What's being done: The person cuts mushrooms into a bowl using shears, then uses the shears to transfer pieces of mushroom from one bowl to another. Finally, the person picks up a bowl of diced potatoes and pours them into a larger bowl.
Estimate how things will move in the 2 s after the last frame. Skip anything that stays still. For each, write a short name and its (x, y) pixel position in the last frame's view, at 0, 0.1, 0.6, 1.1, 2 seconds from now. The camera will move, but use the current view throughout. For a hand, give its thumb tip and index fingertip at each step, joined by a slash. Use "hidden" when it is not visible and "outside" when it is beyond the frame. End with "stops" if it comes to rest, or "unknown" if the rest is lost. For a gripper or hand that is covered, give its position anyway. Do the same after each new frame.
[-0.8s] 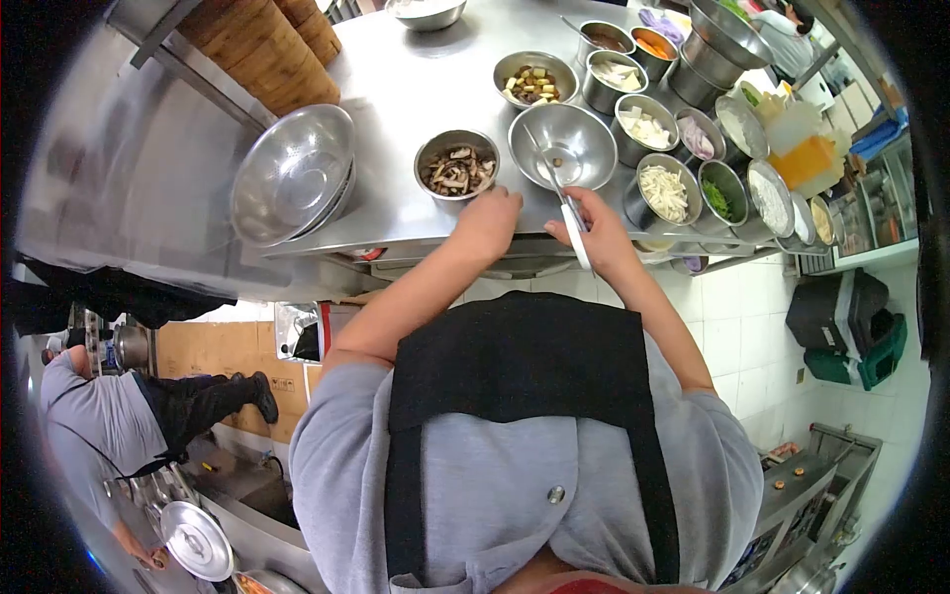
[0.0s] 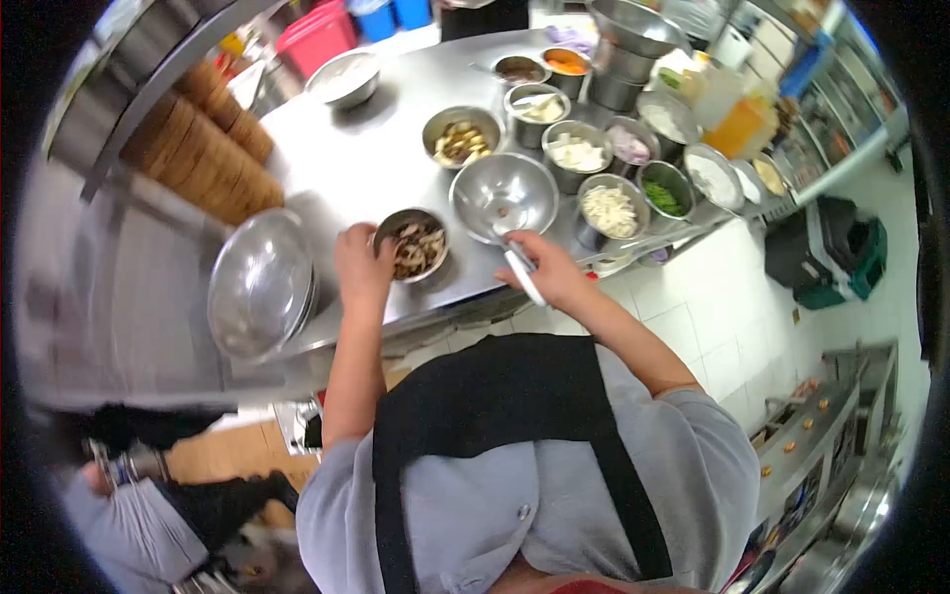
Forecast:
steel container of sliced mushrooms: (411, 248) (410, 247) (409, 222) (611, 67) (613, 91)
white-handled kitchen shears: (509, 252) (508, 246) (557, 220) (711, 211) (675, 195)
left hand: (381, 241)/(373, 230) (372, 244)/(359, 232) (369, 219)/(361, 210) (586, 73)/(582, 71) (425, 155)/(402, 155)
right hand: (498, 278)/(505, 239) (498, 273)/(507, 237) (542, 250)/(555, 213) (697, 228)/(705, 198) (663, 224)/(666, 192)

